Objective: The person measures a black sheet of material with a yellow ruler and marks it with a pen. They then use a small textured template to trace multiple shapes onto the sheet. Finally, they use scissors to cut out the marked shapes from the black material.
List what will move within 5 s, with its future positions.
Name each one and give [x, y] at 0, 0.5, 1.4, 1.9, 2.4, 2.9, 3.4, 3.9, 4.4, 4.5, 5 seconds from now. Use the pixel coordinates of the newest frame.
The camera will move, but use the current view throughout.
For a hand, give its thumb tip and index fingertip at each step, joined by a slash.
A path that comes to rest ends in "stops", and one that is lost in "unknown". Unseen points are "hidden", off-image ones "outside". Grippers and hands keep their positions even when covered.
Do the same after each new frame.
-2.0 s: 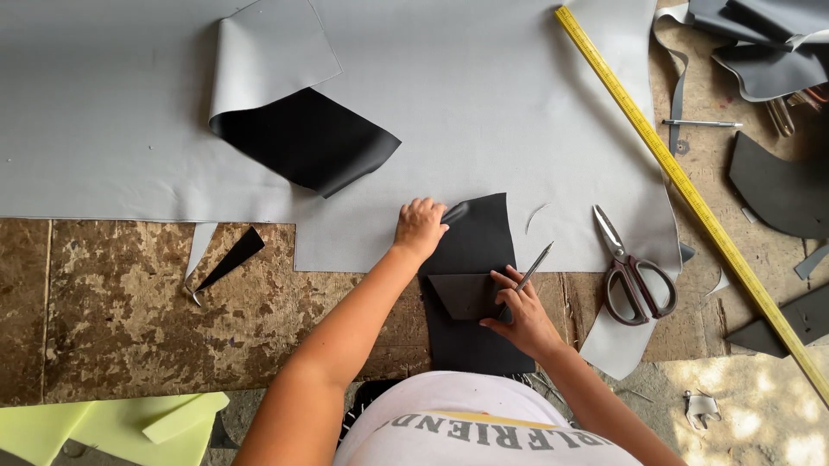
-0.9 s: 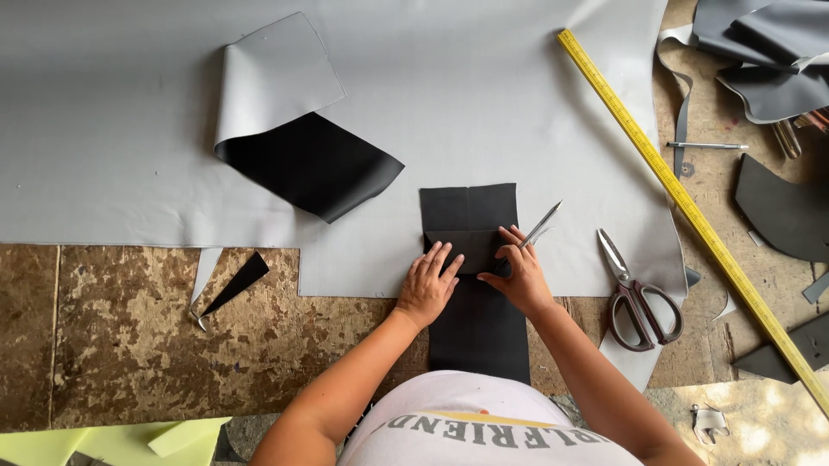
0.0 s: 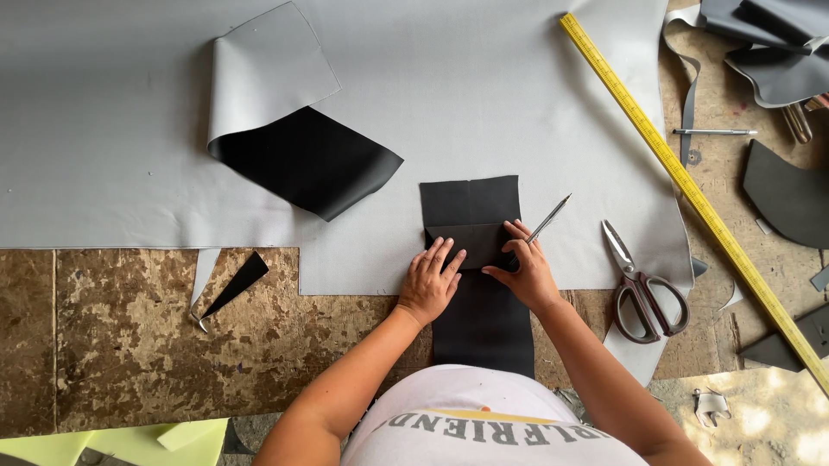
silver pen with dark grip: [545, 223] [548, 224] [548, 220] [554, 222] [484, 268] [450, 261] [470, 279] [544, 237] [541, 277] [587, 245] [564, 230]
left hand: [459, 273]/[467, 249] [459, 272]/[467, 249] [447, 256]/[465, 247] [461, 255]/[467, 252] [454, 246]/[483, 239] [453, 247]/[484, 238] [452, 247]/[481, 239] [453, 248]/[480, 239] [459, 250]/[477, 224] [458, 260]/[468, 211] [440, 280]/[439, 250]
right hand: [482, 268]/[506, 251] [482, 267]/[506, 252] [485, 266]/[509, 249] [490, 263]/[512, 245] [493, 283]/[484, 271] [445, 265]/[445, 263] [479, 281]/[473, 280] [553, 237]/[543, 237] [536, 273]/[527, 271] [572, 261]/[562, 249] [528, 268]/[535, 264]

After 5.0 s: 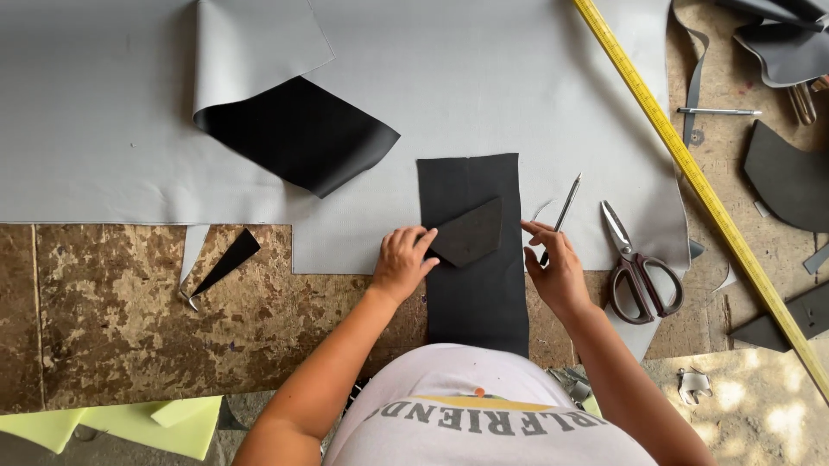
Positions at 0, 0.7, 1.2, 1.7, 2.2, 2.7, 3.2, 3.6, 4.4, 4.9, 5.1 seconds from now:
small textured trapezoid template: [469, 233] [470, 234] [490, 266] [477, 273] [473, 254] [469, 229] stops
silver pen with dark grip: [565, 211] [499, 170] [536, 207] [562, 229] [528, 224] [535, 208] stops
left hand: [435, 261]/[435, 231] [451, 265]/[451, 226] [475, 295]/[465, 256] [444, 288]/[449, 263] [429, 261]/[435, 252] [432, 253]/[437, 241] stops
right hand: [526, 250]/[533, 246] [491, 246]/[488, 209] [510, 275]/[516, 237] [522, 278]/[544, 271] [490, 285]/[514, 269] [499, 251]/[515, 246] stops

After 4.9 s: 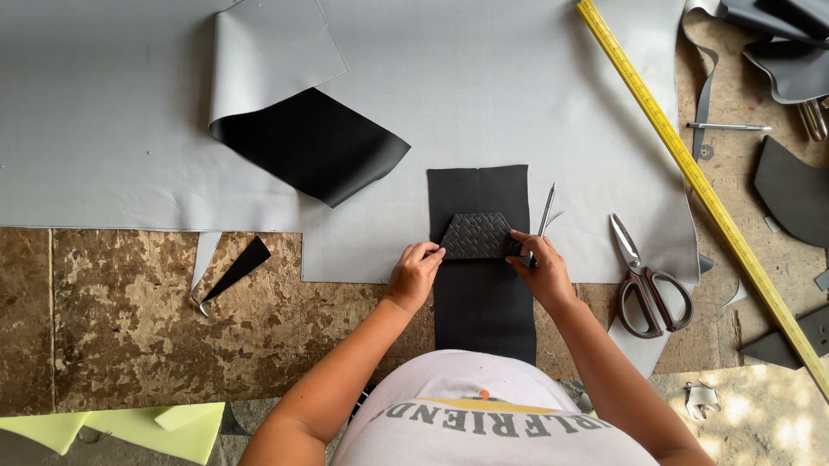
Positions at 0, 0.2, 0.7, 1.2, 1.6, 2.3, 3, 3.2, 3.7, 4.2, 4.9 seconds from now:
small textured trapezoid template: [478, 237] [479, 237] [479, 236] [482, 233] [481, 232] [473, 233] [474, 236] [477, 238] [486, 237] [483, 294] [480, 283]
silver pen with dark grip: [544, 219] [544, 218] [543, 218] [559, 213] [534, 214] [494, 211] [453, 209] [445, 214] [546, 189] [543, 293] [536, 257]
left hand: [440, 259]/[445, 250] [440, 259]/[446, 250] [453, 261]/[460, 251] [496, 270]/[497, 245] [502, 278]/[507, 247] [503, 279]/[507, 249] [505, 278]/[502, 254] [502, 277]/[496, 258] [471, 256]/[472, 208] [448, 310]/[457, 296] [449, 284]/[451, 268]
right hand: [508, 256]/[524, 255] [508, 256]/[524, 255] [508, 255]/[525, 254] [536, 235]/[534, 225] [532, 204]/[525, 215] [478, 214]/[482, 219] [443, 203]/[450, 216] [432, 218]/[441, 226] [525, 193]/[527, 192] [503, 329]/[523, 310] [494, 310]/[515, 280]

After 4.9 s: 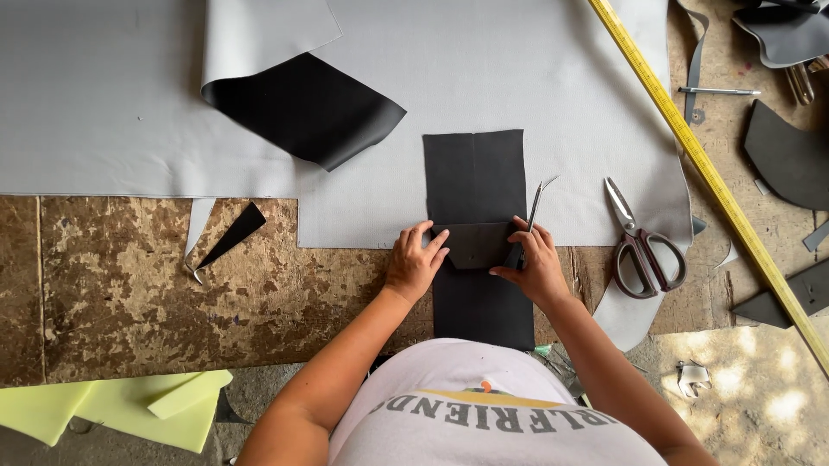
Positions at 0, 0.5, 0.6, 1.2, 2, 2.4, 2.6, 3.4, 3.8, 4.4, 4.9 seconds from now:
silver pen with dark grip: [532, 216] [532, 215] [532, 217] [532, 220] [531, 221] [571, 228] [524, 268] [474, 279] [493, 278] [542, 236] [517, 207]
left hand: [446, 247]/[448, 230] [447, 247]/[448, 231] [448, 247]/[448, 232] [446, 249]/[446, 233] [463, 247]/[472, 243] [470, 225]/[497, 225] [456, 236]/[493, 229] [451, 237]/[490, 226] [463, 239]/[485, 226] [452, 237]/[488, 228] [470, 195]/[486, 181]
right hand: [491, 271]/[511, 240] [492, 273]/[512, 241] [492, 273]/[512, 242] [493, 273]/[513, 245] [491, 272]/[513, 245] [542, 251]/[548, 235] [533, 276]/[521, 263] [462, 274]/[458, 277] [492, 275]/[485, 273] [541, 232]/[532, 231] [479, 274]/[500, 241]

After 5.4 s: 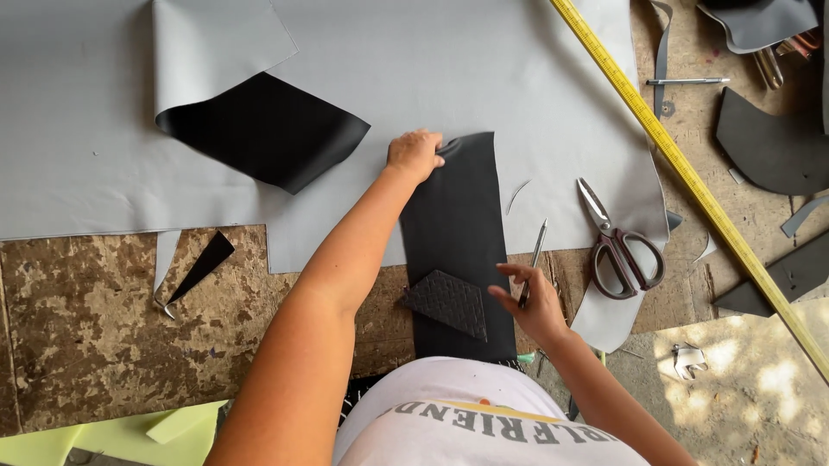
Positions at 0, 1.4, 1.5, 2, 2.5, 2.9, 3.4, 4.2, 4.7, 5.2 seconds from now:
black rectangular sheet of material: [457, 246] [441, 231] stops
small textured trapezoid template: [449, 304] [438, 199] stops
silver pen with dark grip: [534, 259] [520, 190] stops
left hand: [442, 158]/[437, 148] [401, 230]/[405, 223] [401, 229]/[405, 222] [401, 228]/[405, 221] [402, 228]/[406, 221] [402, 228]/[407, 221] [401, 229]/[407, 221] [401, 229]/[406, 223] [431, 222]/[437, 213] [428, 223]/[431, 208]
right hand: [489, 296]/[513, 287] [487, 217]/[501, 215] stops

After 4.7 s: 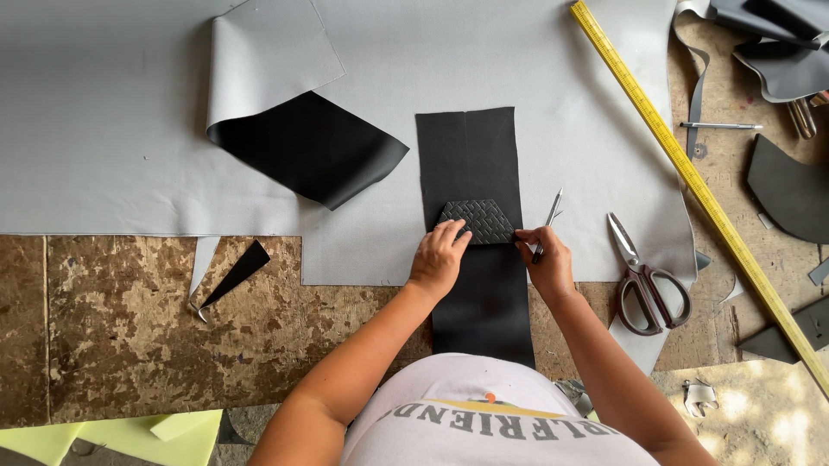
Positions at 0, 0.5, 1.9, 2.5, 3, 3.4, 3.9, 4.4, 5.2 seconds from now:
small textured trapezoid template: [475, 221] [477, 222] [476, 221] [472, 222] [470, 227] [475, 224] [477, 289] [475, 271] [472, 269]
silver pen with dark grip: [551, 220] [552, 222] [527, 202] [537, 211] [444, 209] [512, 198] [523, 297] [526, 262] [523, 256]
left hand: [461, 242]/[468, 235] [457, 243]/[461, 228] [481, 251]/[495, 232] [483, 254]/[495, 234] [482, 249]/[486, 244] [460, 242]/[454, 203] [447, 306]/[454, 287] [449, 285]/[452, 267] [449, 282]/[446, 264]
right hand: [517, 244]/[528, 243] [518, 244]/[530, 244] [531, 187]/[516, 196] [520, 214]/[520, 211] [438, 213]/[444, 212] [488, 212]/[498, 197] [492, 325]/[510, 306] [490, 295]/[510, 269] [486, 293]/[508, 269]

